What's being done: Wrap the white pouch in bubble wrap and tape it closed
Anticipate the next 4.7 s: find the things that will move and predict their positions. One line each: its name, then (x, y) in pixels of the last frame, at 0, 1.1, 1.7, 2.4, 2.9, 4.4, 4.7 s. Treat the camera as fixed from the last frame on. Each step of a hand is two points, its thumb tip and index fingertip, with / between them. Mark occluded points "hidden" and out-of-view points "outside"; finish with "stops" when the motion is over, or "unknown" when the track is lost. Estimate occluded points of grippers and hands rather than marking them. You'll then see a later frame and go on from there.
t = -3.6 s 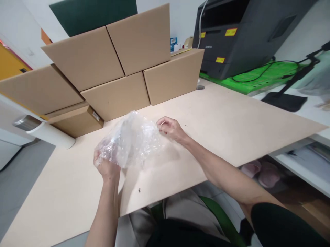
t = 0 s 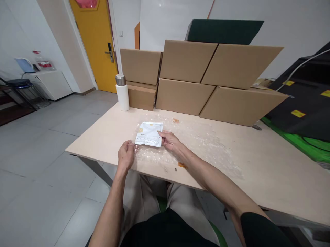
white pouch with yellow circles: (150, 134) (142, 136) (165, 143) (182, 131) (203, 141) (203, 141) (207, 143)
bubble wrap sheet with orange tape: (183, 145) (183, 144) (184, 143) (198, 142) (208, 143) (208, 142) (213, 141)
left hand: (134, 143)/(133, 142) (136, 139)/(132, 135) (178, 157)/(180, 155) (191, 143)/(182, 129) (225, 168)/(228, 155) (224, 174)/(223, 158) (214, 145)/(212, 126)
right hand: (155, 132)/(158, 133) (152, 143)/(150, 141) (189, 140)/(186, 138) (197, 128)/(185, 138) (220, 140)/(219, 147) (209, 135)/(215, 139) (217, 139)/(211, 135)

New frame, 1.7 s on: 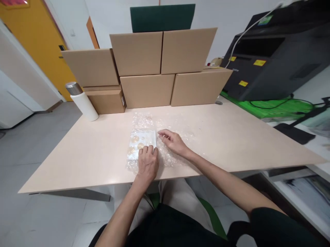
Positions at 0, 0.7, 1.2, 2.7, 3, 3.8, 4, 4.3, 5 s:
white pouch with yellow circles: (142, 145) (153, 129) (176, 132) (177, 131) (179, 133) (176, 133) (174, 136) (171, 128) (167, 132)
bubble wrap sheet with orange tape: (157, 141) (166, 136) (178, 134) (178, 133) (179, 132) (181, 138) (178, 143) (173, 132) (169, 137)
left hand: (155, 155)/(157, 152) (158, 141)/(148, 129) (197, 152)/(197, 139) (197, 158)/(193, 143) (180, 135)/(175, 118) (165, 137)/(165, 126) (162, 131)/(165, 121) (160, 119)/(159, 118) (172, 143)/(160, 125)
right hand: (160, 137)/(157, 135) (163, 123)/(156, 136) (187, 127)/(188, 134) (178, 125)/(184, 127) (181, 129)/(178, 126) (185, 128)/(182, 123) (182, 127)/(180, 108) (178, 116)/(178, 118) (168, 131)/(179, 117)

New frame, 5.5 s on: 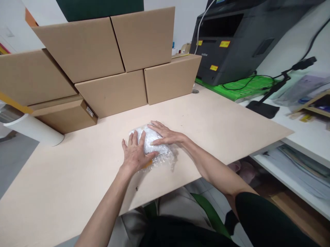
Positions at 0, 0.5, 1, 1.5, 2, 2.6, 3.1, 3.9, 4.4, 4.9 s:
white pouch with yellow circles: (148, 141) (149, 141) (149, 144) (147, 143) (149, 139) (121, 141) (129, 141) (118, 158) (129, 161) (134, 160)
bubble wrap sheet with orange tape: (152, 147) (151, 147) (150, 148) (150, 149) (150, 145) (136, 142) (138, 140) (138, 150) (133, 156) (145, 150)
left hand: (156, 151)/(144, 132) (151, 156)/(137, 133) (146, 165)/(134, 134) (138, 151)/(127, 131) (142, 150)/(143, 140) (111, 152)/(113, 148) (139, 164)/(126, 144) (131, 174)/(132, 168) (61, 210)/(55, 201) (115, 173)/(118, 180)
right hand: (151, 146)/(147, 126) (161, 154)/(149, 127) (164, 156)/(152, 128) (166, 145)/(160, 123) (168, 140)/(164, 141) (161, 150)/(163, 147) (155, 151)/(154, 148) (173, 152)/(174, 148) (186, 143)/(189, 141) (188, 149)/(191, 143)

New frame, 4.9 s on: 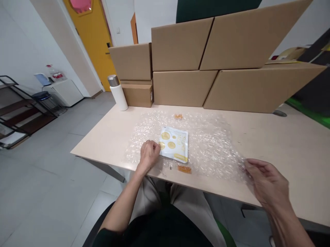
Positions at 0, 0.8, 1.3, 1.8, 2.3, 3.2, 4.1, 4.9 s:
white pouch with yellow circles: (173, 144) (144, 138) (140, 136) (157, 126) (171, 130) (180, 120) (192, 125) (186, 131)
bubble wrap sheet with orange tape: (186, 142) (183, 144) (179, 145) (193, 144) (185, 135) (191, 125) (197, 127) (189, 136)
left hand: (158, 145)/(158, 150) (130, 141)/(129, 144) (129, 136)/(128, 137) (158, 133)/(157, 132) (174, 141)/(176, 136) (185, 125)/(178, 118) (204, 140)/(205, 139) (187, 127)/(183, 126)
right hand: (241, 164)/(248, 161) (240, 164)/(247, 161) (249, 158)/(256, 154) (170, 123)/(159, 129) (177, 138)/(179, 132) unknown

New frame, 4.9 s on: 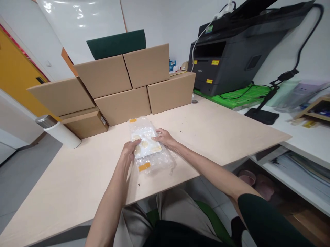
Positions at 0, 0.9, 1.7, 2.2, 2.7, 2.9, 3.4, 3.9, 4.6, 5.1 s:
white pouch with yellow circles: (146, 143) (139, 150) (143, 148) (145, 146) (142, 145) (137, 143) (120, 150) (126, 153) stops
bubble wrap sheet with orange tape: (148, 146) (142, 158) (148, 157) (149, 156) (143, 148) (145, 146) (133, 147) (146, 142) (141, 152) (133, 157)
left hand: (142, 140)/(140, 140) (132, 141)/(127, 139) (150, 159)/(139, 141) (146, 156)/(135, 140) (139, 158)/(141, 148) (133, 153)/(132, 145) (108, 172)/(107, 170) (133, 169)/(122, 158) (85, 194)/(77, 189) (87, 195)/(79, 190)
right hand: (151, 140)/(154, 133) (147, 138)/(145, 134) (144, 147)/(144, 136) (148, 137)/(148, 130) (152, 132)/(152, 134) (149, 133)/(155, 138) (155, 129)/(157, 126) (159, 126)/(162, 125) (172, 131)/(172, 130) (142, 151)/(144, 149)

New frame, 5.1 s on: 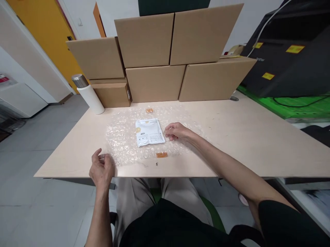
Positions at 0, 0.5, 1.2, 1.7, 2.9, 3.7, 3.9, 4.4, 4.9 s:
white pouch with yellow circles: (150, 132) (142, 132) (131, 148) (131, 149) (118, 139) (118, 143) (117, 141) (114, 145) (121, 137)
bubble wrap sheet with orange tape: (155, 134) (155, 134) (155, 134) (155, 134) (153, 140) (153, 138) (155, 137) (154, 139) (156, 134)
left hand: (108, 155)/(101, 149) (108, 156)/(102, 150) (107, 158)/(102, 151) (107, 158)/(102, 151) (100, 156)/(101, 156) (95, 146)/(106, 145) (99, 149)/(107, 142) (108, 152)/(107, 142) (121, 143)/(114, 129)
right hand: (164, 132)/(167, 131) (150, 130)/(155, 130) (140, 133)/(140, 132) (139, 139)/(143, 139) (128, 130)/(130, 132) (129, 135)/(131, 136) (126, 133)/(131, 134) (126, 137)/(129, 138) (126, 138)/(124, 146)

